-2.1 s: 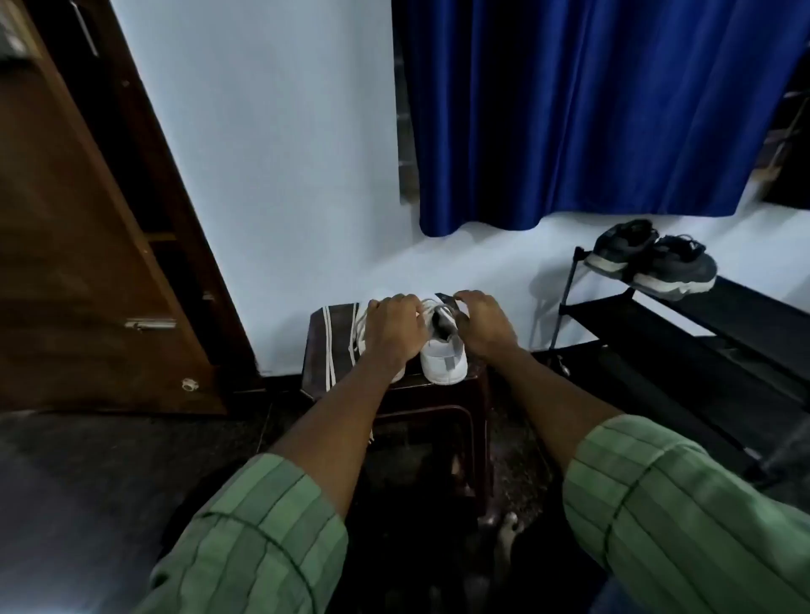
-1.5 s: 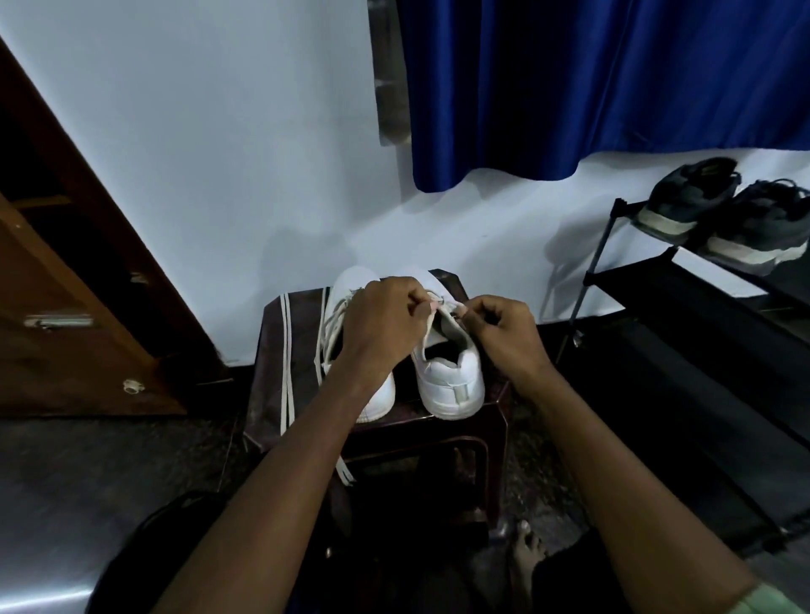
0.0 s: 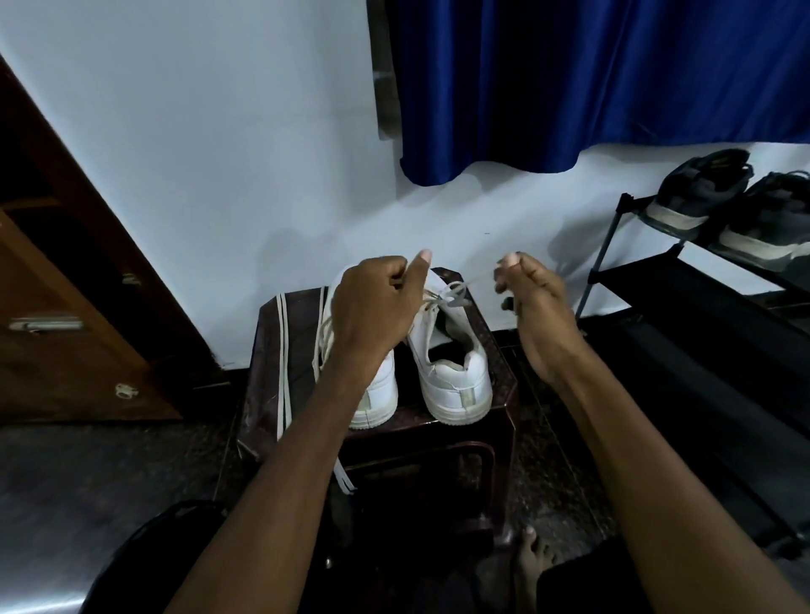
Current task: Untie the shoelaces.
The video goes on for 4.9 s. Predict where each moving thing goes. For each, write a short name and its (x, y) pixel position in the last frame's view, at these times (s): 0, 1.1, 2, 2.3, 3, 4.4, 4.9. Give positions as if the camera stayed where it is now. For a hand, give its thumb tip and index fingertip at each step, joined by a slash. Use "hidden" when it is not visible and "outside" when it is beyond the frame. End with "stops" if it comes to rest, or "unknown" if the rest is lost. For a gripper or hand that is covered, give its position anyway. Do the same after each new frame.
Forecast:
white sneaker shoelace: (442, 295) (437, 301) (429, 307) (431, 302) (436, 306) (452, 306) (417, 318)
left hand: (423, 251)/(391, 300) (385, 216)/(387, 266) (400, 247)/(386, 276) (422, 304)/(407, 316) (431, 327)/(424, 324) (433, 295)/(404, 318) (328, 295)/(354, 266)
right hand: (504, 257)/(497, 286) (459, 311)/(485, 333) (481, 264)/(493, 289) (445, 318)/(443, 296) (458, 298)/(449, 304) (504, 248)/(507, 237) (447, 312)/(471, 312)

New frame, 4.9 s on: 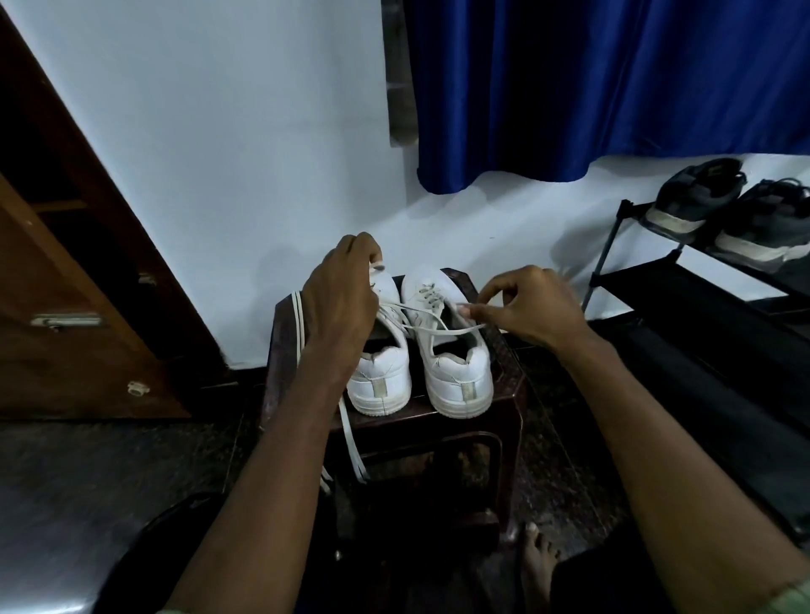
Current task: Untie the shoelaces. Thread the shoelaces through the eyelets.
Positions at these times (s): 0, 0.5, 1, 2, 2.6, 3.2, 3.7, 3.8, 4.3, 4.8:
white sneaker shoelace: (430, 311) (430, 307) (432, 301) (440, 297) (454, 296) (455, 306) (436, 301) (456, 287) (450, 301) (443, 299)
left hand: (347, 290)/(372, 262) (377, 295)/(421, 275) (388, 284)/(394, 268) (435, 320)/(435, 295) (435, 320)/(435, 297) (439, 319)/(436, 297) (441, 314)/(437, 295) (438, 314)/(436, 294) (437, 310)/(438, 296) (426, 286)/(432, 308)
right hand: (459, 306)/(481, 307) (480, 310)/(482, 287) (451, 313)/(450, 304) (456, 290)/(451, 290) (504, 229)/(506, 255) (456, 284)/(478, 286) (448, 301)/(446, 302) (475, 264)/(471, 272) (470, 276)/(489, 284) (452, 315)/(454, 311)

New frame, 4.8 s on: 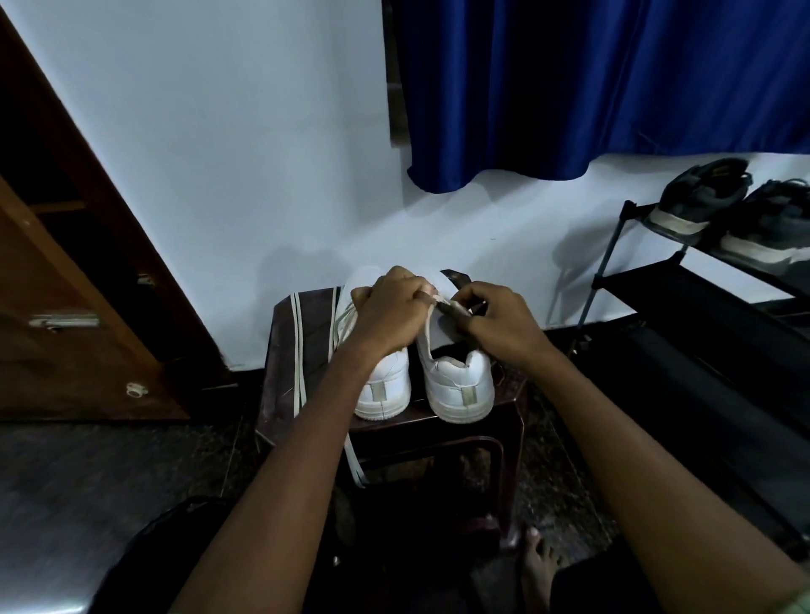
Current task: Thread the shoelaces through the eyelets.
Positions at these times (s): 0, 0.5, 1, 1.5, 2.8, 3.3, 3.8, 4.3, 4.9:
white sneaker shoelace: (443, 301) (448, 296) (439, 305) (425, 295) (427, 299) (432, 301) (446, 295) (435, 285) (443, 300)
left hand: (426, 288)/(432, 310) (455, 276)/(450, 311) (448, 310)/(433, 303) (408, 240)/(415, 256) (456, 302)/(430, 272) (425, 305)/(434, 295) (436, 292)/(449, 286) (426, 254)/(428, 276) (440, 269)/(417, 266)
right hand: (452, 318)/(454, 313) (449, 312)/(454, 311) (452, 314)/(448, 298) (454, 317)/(454, 312) (452, 307)/(452, 304) (464, 319)/(449, 304) (455, 307)/(448, 303) (460, 315)/(453, 309) (453, 302)/(451, 309)

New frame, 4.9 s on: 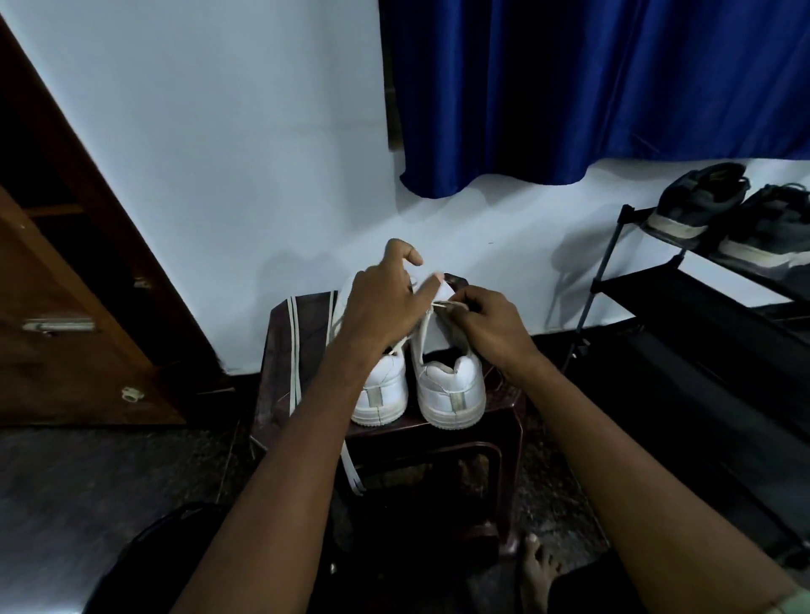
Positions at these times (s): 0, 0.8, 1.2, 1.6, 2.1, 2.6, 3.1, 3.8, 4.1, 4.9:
white sneaker shoelace: (440, 304) (427, 292) (421, 301) (410, 299) (432, 302) (435, 298) (436, 289) (448, 289) (440, 312) (439, 304)
left hand: (437, 273)/(414, 270) (447, 286)/(426, 274) (402, 250)/(417, 252) (381, 285)/(378, 247) (423, 316)/(427, 307) (436, 324)/(432, 302) (434, 324)/(426, 302) (435, 324)/(424, 303) (436, 324)/(425, 304) (430, 320)/(420, 302)
right hand: (451, 306)/(449, 313) (452, 306)/(448, 312) (445, 303)/(452, 315) (447, 307)/(432, 292) (447, 304)/(440, 303) (444, 275)/(458, 299) (457, 267)/(457, 278) (485, 263)/(487, 265) (474, 255)/(489, 283) (490, 268)/(493, 282)

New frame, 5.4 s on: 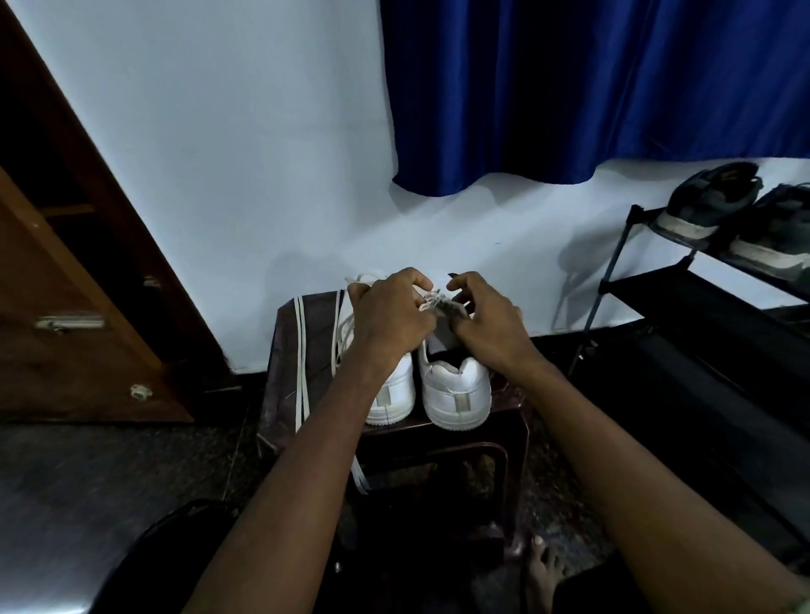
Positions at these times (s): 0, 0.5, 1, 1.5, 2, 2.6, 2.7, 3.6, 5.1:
white sneaker shoelace: (438, 299) (431, 304) (433, 297) (459, 286) (462, 269) (447, 294) (447, 281) (463, 304) (434, 281)
left hand: (429, 310)/(429, 288) (434, 311)/(434, 291) (433, 316)/(430, 291) (429, 313)/(427, 288) (428, 312)/(427, 286) (427, 302)/(425, 286) (428, 312)/(426, 287) (427, 314)/(420, 273) (421, 247)/(426, 271)
right hand: (444, 317)/(447, 291) (446, 311)/(437, 299) (445, 279)/(472, 315) (458, 257)/(460, 278) (489, 239)/(492, 242) (439, 292)/(432, 302) (460, 270)/(459, 276) (494, 251)/(500, 264) (459, 302)/(450, 300)

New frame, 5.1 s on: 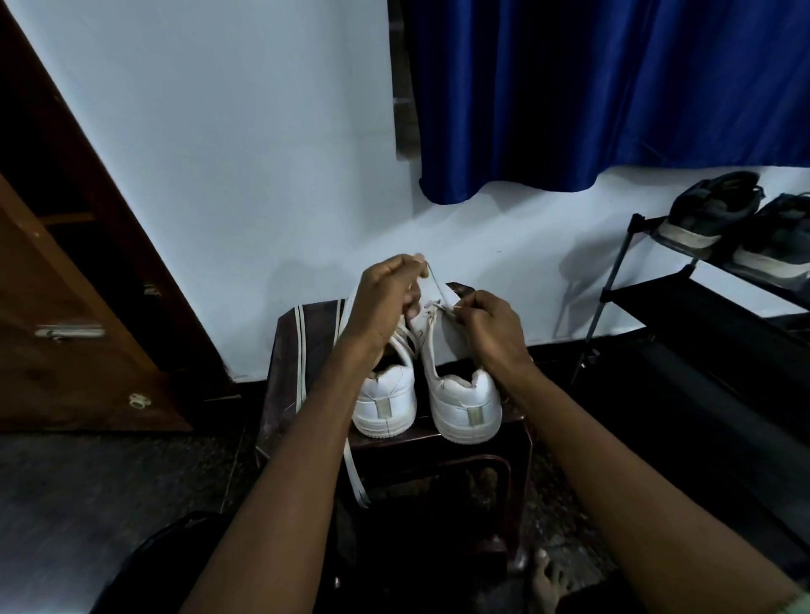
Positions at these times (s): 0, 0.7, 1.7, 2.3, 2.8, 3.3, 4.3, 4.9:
white sneaker shoelace: (435, 291) (433, 305) (435, 306) (421, 300) (436, 307) stops
left hand: (422, 257)/(428, 281) (440, 303)/(436, 303) (430, 308)/(425, 311) (409, 256)/(389, 263) (448, 316)/(442, 304) (427, 316)/(432, 295) (456, 299)/(448, 314) (432, 322)/(422, 266)
right hand: (461, 312)/(451, 310) (460, 313)/(448, 310) (460, 313)/(451, 311) (452, 312)/(443, 304) (449, 303)/(432, 303) (471, 321)/(446, 306) stops

